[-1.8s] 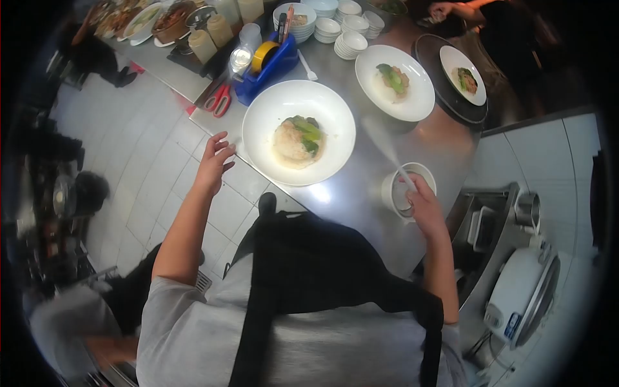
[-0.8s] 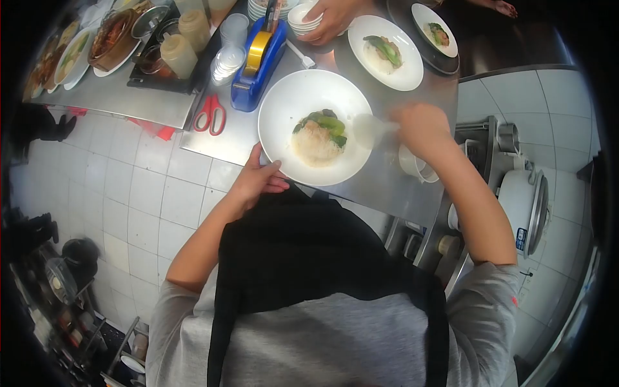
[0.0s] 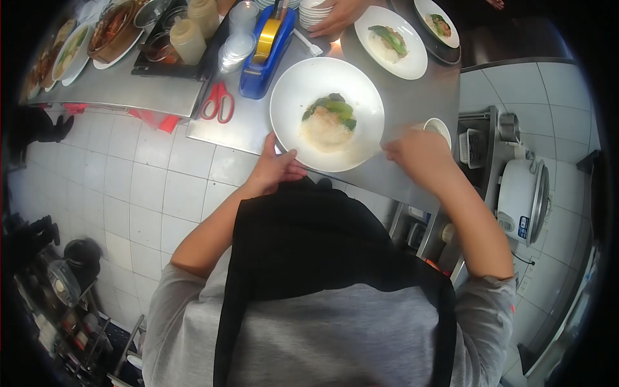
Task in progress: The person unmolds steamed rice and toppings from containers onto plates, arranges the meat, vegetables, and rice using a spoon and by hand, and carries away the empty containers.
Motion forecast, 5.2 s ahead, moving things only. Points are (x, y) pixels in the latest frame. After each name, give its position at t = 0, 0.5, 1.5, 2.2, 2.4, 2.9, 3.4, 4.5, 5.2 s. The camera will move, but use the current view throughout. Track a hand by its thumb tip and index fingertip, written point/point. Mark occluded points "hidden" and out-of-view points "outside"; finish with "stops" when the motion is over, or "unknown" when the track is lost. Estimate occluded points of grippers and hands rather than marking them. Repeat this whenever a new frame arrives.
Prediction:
white plastic rice paddle: (368, 149) (334, 153) (288, 96) (365, 61) (374, 70) (359, 77) (358, 78) (364, 81) (362, 84)
left hand: (296, 151)/(281, 133) (300, 154)/(284, 136) (295, 154)/(283, 134) (278, 155)/(267, 135) (261, 123)/(270, 111) (324, 84)/(332, 78) (318, 91)/(327, 81) (329, 87)/(342, 82) (329, 93)/(339, 91)
right hand: (393, 153)/(391, 151) (369, 174)/(356, 159) (319, 86)/(314, 87) (400, 65)/(389, 61) (406, 76)/(397, 73) (386, 79)/(377, 75) (386, 78)/(377, 75) (393, 80)/(385, 77) (383, 89)/(378, 78)

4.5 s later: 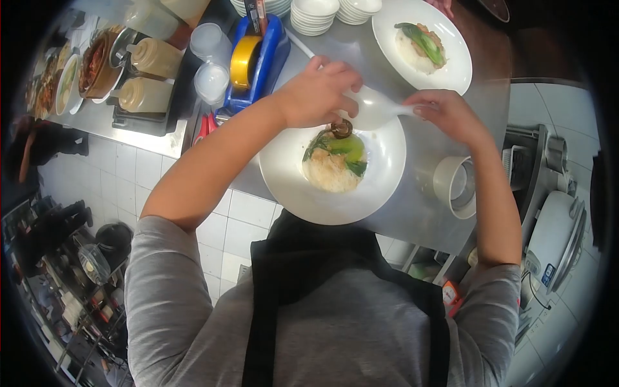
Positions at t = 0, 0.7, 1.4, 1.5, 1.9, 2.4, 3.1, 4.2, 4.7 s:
white plastic rice paddle: (381, 109) (379, 114) (379, 108) (375, 104) (373, 114) (391, 151) (369, 171) (359, 194) (369, 147)
dark brown mushroom: (341, 128) (340, 130) (335, 125) (336, 124) (335, 125) (340, 165) (340, 184) (336, 175) (334, 174)
left hand: (332, 121)/(348, 115) (331, 129)/(344, 128) (330, 124)/(335, 119) (329, 123)/(335, 117) (331, 117)/(336, 113) (330, 172)/(344, 162) (325, 180)/(325, 171) (324, 190)/(327, 183) (321, 198)/(325, 194)
right hand: (420, 110)/(409, 105) (406, 121)/(401, 105) (411, 121)/(395, 110) (404, 112)/(391, 103) (406, 118)/(395, 111) (431, 167)/(420, 156) (407, 192)/(397, 180) (397, 235)/(390, 212) (411, 171)/(404, 153)

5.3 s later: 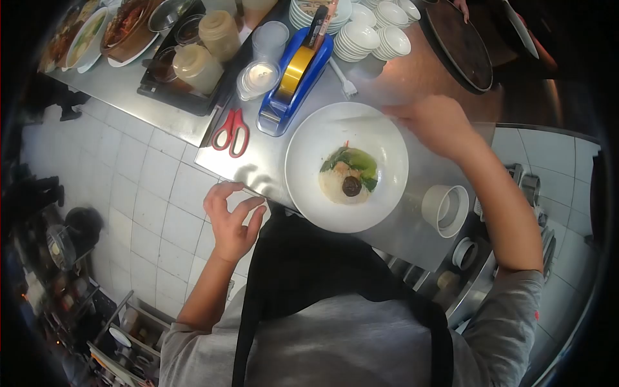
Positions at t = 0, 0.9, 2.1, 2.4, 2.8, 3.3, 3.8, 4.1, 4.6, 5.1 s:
white plastic rice paddle: (363, 117) (429, 165) (352, 225) (342, 245) (558, 238) (535, 197) hidden hidden hidden hidden
left hand: (260, 207)/(259, 200) (249, 181)/(245, 170) (221, 226)/(213, 206) (214, 226)/(202, 205) (216, 208)/(202, 187) (250, 263)/(233, 255) (219, 226)/(192, 216) (146, 192)/(122, 181) (174, 176)/(173, 172) unknown
right hand: (408, 125)/(395, 117) (460, 183)/(449, 173) (387, 240)/(384, 236) (385, 262)/(377, 246) (559, 251)/(562, 244) (538, 201)/(539, 202) (552, 187)/(554, 182) (570, 236)/(578, 230) (357, 223)/(335, 230) (372, 216)/(354, 222)

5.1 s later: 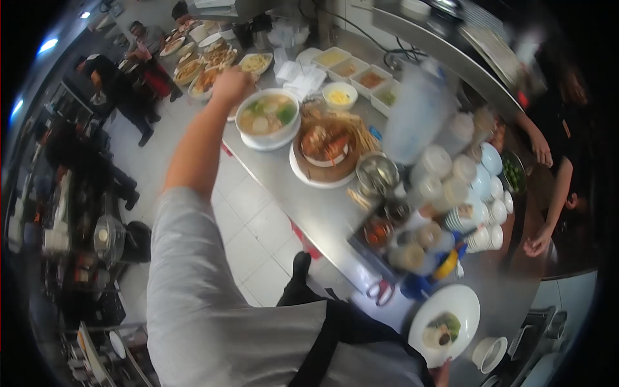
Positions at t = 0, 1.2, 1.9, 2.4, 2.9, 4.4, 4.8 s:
white plate with rice and greens: (444, 325) (443, 331) (510, 256) (536, 240) stops
round metal tin: (493, 354) (493, 354) (493, 354) (493, 354) (492, 354) (403, 317) (407, 327)
round white plastic container: (489, 354) (489, 354) (489, 354) (489, 354) (492, 352) (466, 362) (466, 362)
left hand: (250, 84)/(248, 84) (312, 105)/(321, 98) (377, 300)/(378, 278) (447, 319)/(456, 310) (494, 349)/(496, 343) (391, 317)/(379, 305) (443, 377)/(437, 369)
right hand: (448, 359)/(432, 361) (438, 363)/(439, 359) (510, 287)/(506, 286) (532, 300)/(536, 294) (493, 361)/(491, 364) (493, 372)/(492, 371) outside

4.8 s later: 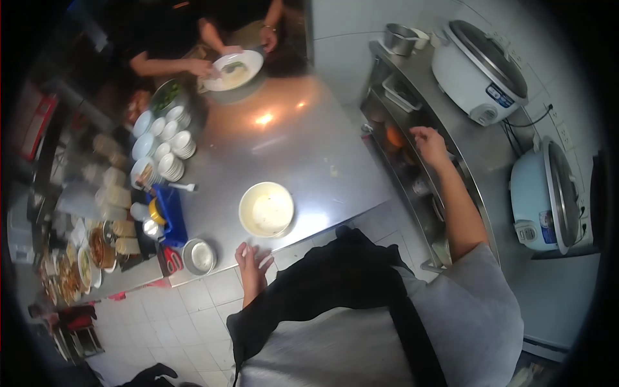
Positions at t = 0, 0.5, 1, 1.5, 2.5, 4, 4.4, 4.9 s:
round white plastic container: (266, 210) (270, 268) (339, 242) (313, 255) (278, 261) (263, 268) (270, 283) (283, 370)
left hand: (249, 247)/(247, 247) (256, 296)/(251, 292) (331, 259)/(333, 264) (309, 271)/(311, 276) (280, 278)/(283, 282) (269, 284)/(271, 288) (277, 294)/(280, 299) (291, 370)/(298, 373)
right hand: (415, 137)/(414, 132) (346, 158)/(329, 134) (355, 230)/(325, 212) (310, 187)/(294, 170) (214, 170)/(207, 171) (214, 223)/(202, 222) (267, 279)/(262, 287) (190, 235)/(195, 234)

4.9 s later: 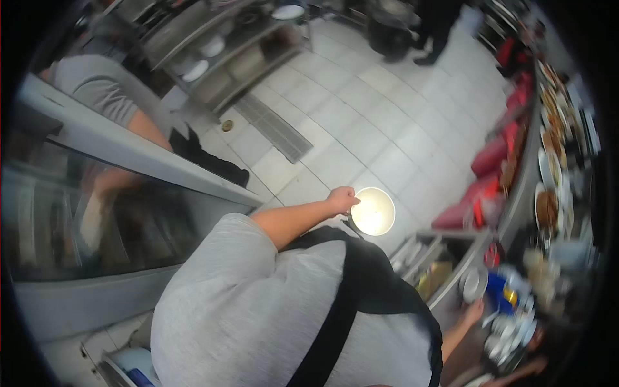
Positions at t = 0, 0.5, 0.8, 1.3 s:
round metal tin: (473, 284) (453, 142) (379, 37) (237, 27)
round white plastic container: (372, 211) (251, 95) (236, 120) (147, 74)
left hand: (359, 203)/(350, 202) (239, 105)/(241, 108) (230, 131)/(231, 133) (147, 82)/(148, 84)
right hand: (481, 296)/(477, 297) (465, 148)/(467, 153) (384, 37)/(384, 38) (240, 21)/(239, 21)

